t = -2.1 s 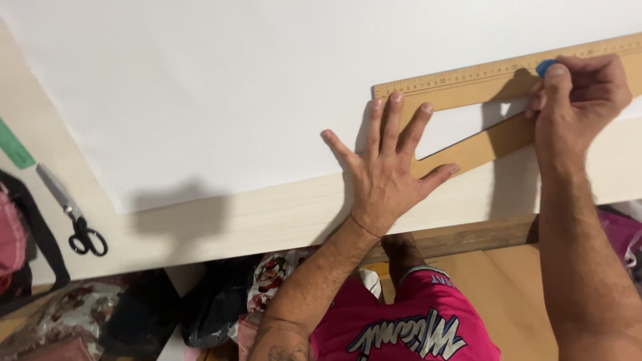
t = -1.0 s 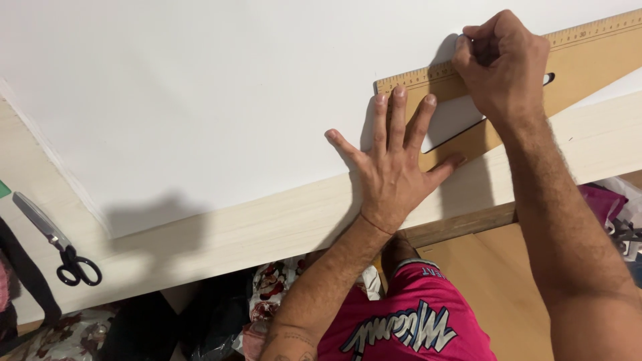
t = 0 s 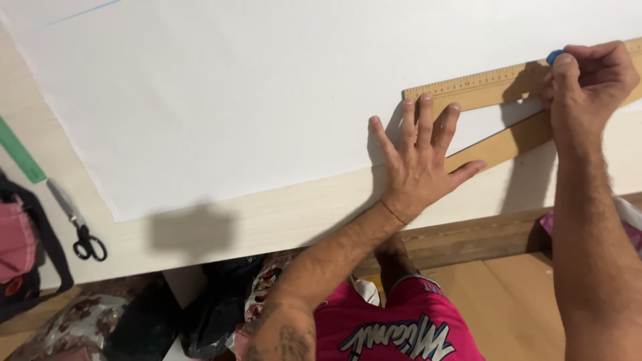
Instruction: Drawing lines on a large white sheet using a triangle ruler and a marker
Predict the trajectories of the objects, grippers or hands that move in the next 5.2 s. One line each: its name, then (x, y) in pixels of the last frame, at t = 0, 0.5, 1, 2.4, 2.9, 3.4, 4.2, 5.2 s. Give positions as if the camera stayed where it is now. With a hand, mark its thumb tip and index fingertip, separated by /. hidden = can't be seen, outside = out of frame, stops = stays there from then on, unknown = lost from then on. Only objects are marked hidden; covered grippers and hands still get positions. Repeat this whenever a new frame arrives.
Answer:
tan wooden triangle ruler: (537, 104) (538, 101) (534, 99) (534, 106) (587, 134) (625, 191) outside outside
small blue marking chalk: (555, 57) (555, 59) (551, 55) (549, 57) (605, 78) outside (625, 112) outside
left hand: (488, 168)/(456, 105) (475, 189)/(476, 120) (478, 181)/(482, 122) (486, 187)/(497, 130) (534, 228)/(544, 154) (540, 275)/(575, 210) (584, 286)/(604, 224) (587, 281)/(641, 212)
right hand: (567, 52)/(572, 58) (566, 57)/(574, 56) (563, 51)/(565, 53) (558, 54)/(560, 59) (619, 73)/(623, 80) outside (626, 119)/outside outside

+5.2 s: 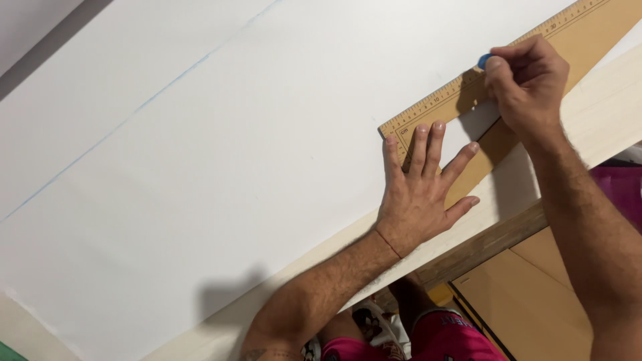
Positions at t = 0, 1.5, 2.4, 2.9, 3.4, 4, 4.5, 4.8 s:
tan wooden triangle ruler: (492, 110) (550, 68) (562, 67) (486, 112) (482, 101) (452, 130) (430, 136) (433, 128)
small blue marking chalk: (485, 61) (460, 73) (471, 64) (478, 63) (475, 50) (445, 81) (419, 90) (417, 88)
left hand: (482, 204)/(476, 147) (479, 201)/(474, 145) (496, 197)/(489, 143) (479, 194)/(475, 133) (466, 190)/(463, 127) (433, 218)/(433, 157) (412, 218)/(408, 160) (421, 209)/(414, 149)
right hand: (487, 61)/(491, 63) (461, 69)/(465, 69) (472, 73)/(481, 68) (490, 54)/(492, 57) (486, 43)/(490, 45) (454, 74)/(456, 77) (423, 85)/(425, 87) (421, 84)/(425, 86)

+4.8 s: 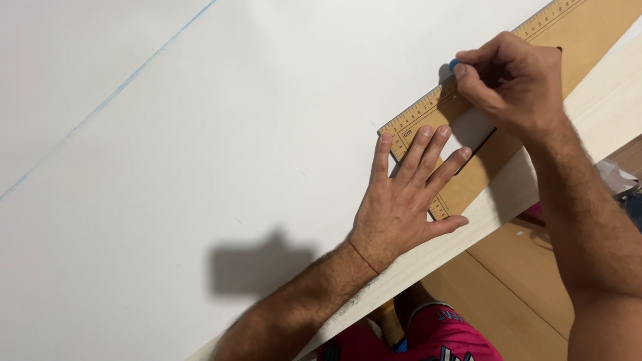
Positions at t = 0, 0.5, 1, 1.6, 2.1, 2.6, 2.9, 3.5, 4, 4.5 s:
tan wooden triangle ruler: (487, 118) (481, 115) (494, 103) (482, 92) (492, 93) (490, 107) (491, 110) (487, 118) (529, 83) (540, 74)
small blue marking chalk: (454, 65) (455, 60) (487, 47) (478, 53) (485, 51) (465, 54) (463, 59) (456, 66) (540, 44) (550, 32)
left hand: (468, 222)/(468, 148) (468, 215)/(469, 141) (462, 215)/(461, 142) (455, 206)/(449, 134) (460, 209)/(455, 137) (473, 206)/(472, 132) (477, 205)/(476, 132) (478, 208)/(475, 136) (484, 208)/(484, 133) (493, 204)/(492, 126)
right hand: (461, 61)/(466, 63) (457, 63)/(467, 60) (487, 48)/(489, 49) (491, 51)/(490, 47) (494, 46)/(500, 42) (470, 52)/(476, 50) (467, 58)/(473, 55) (461, 70)/(468, 62) (553, 38)/(556, 42) (562, 25)/(565, 28)

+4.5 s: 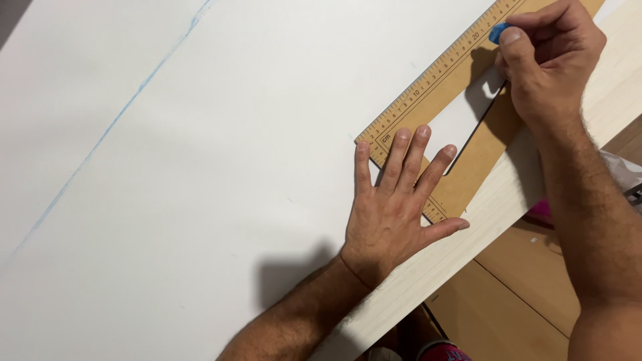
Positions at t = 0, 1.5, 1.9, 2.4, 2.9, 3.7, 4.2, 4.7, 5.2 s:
tan wooden triangle ruler: (494, 82) (472, 78) (458, 81) (450, 111) (452, 113) (499, 47) (456, 99) (460, 81) (474, 66)
small blue marking chalk: (499, 33) (438, 55) (414, 68) (415, 66) (413, 60) (417, 68) (447, 50) (450, 30) (462, 15)
left hand: (470, 224)/(451, 145) (444, 212)/(435, 144) (449, 210)/(441, 141) (450, 210)/(442, 139) (452, 209)/(444, 139) (456, 212)/(448, 141) (445, 213)/(438, 143) (447, 202)/(436, 129) (460, 205)/(446, 124)
right hand: (509, 23)/(513, 27) (443, 50)/(446, 48) (417, 69)/(421, 65) (420, 66)/(422, 60) (419, 62)/(420, 55) (424, 80)/(427, 67) (458, 40)/(463, 45) (457, 24)/(465, 27) (472, 14)/(474, 6)

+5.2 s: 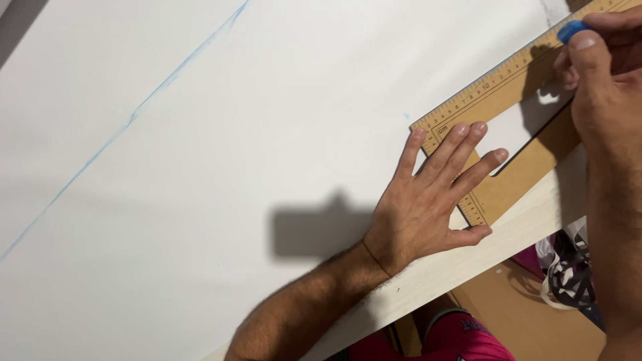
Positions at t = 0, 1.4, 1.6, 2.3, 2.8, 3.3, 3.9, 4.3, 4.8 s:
tan wooden triangle ruler: (560, 94) outside outside outside (579, 124) (564, 139) (550, 146) (561, 135) (611, 122)
small blue marking chalk: (571, 31) (558, 50) (559, 50) (560, 49) (570, 55) (527, 71) (524, 66) (524, 64) (613, 48)
left hand: (495, 235)/(504, 150) (516, 247)/(534, 166) (518, 252)/(531, 169) (517, 254)/(533, 159) (504, 248)/(517, 153) (507, 249)/(518, 153) (507, 247)/(517, 153) (505, 247)/(515, 153) (505, 257)/(515, 162)
right hand: (583, 32)/(589, 23) (559, 52)/(570, 44) (563, 52)/(571, 52) (560, 54)/(569, 52) (572, 59)/(578, 46) (531, 72)/(536, 60) (527, 68)/(533, 64) (525, 70)/(532, 65) (623, 44)/(618, 44)

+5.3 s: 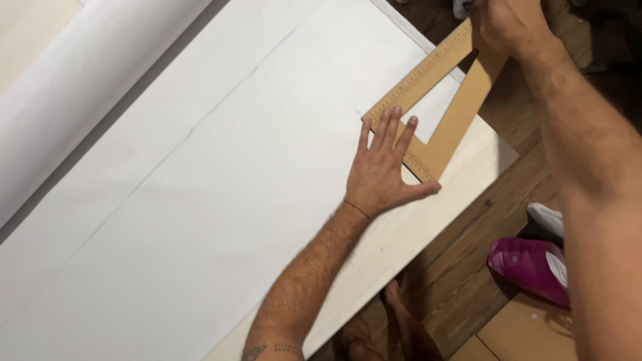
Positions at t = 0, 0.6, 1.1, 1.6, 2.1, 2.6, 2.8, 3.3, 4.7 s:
tan wooden triangle ruler: (461, 68) (551, 208) outside outside outside outside outside outside outside
left hand: (444, 190)/(414, 119) outside/(404, 300) outside outside outside outside outside outside outside
right hand: (490, 6)/(486, 0) (640, 159)/outside outside outside outside outside outside outside outside

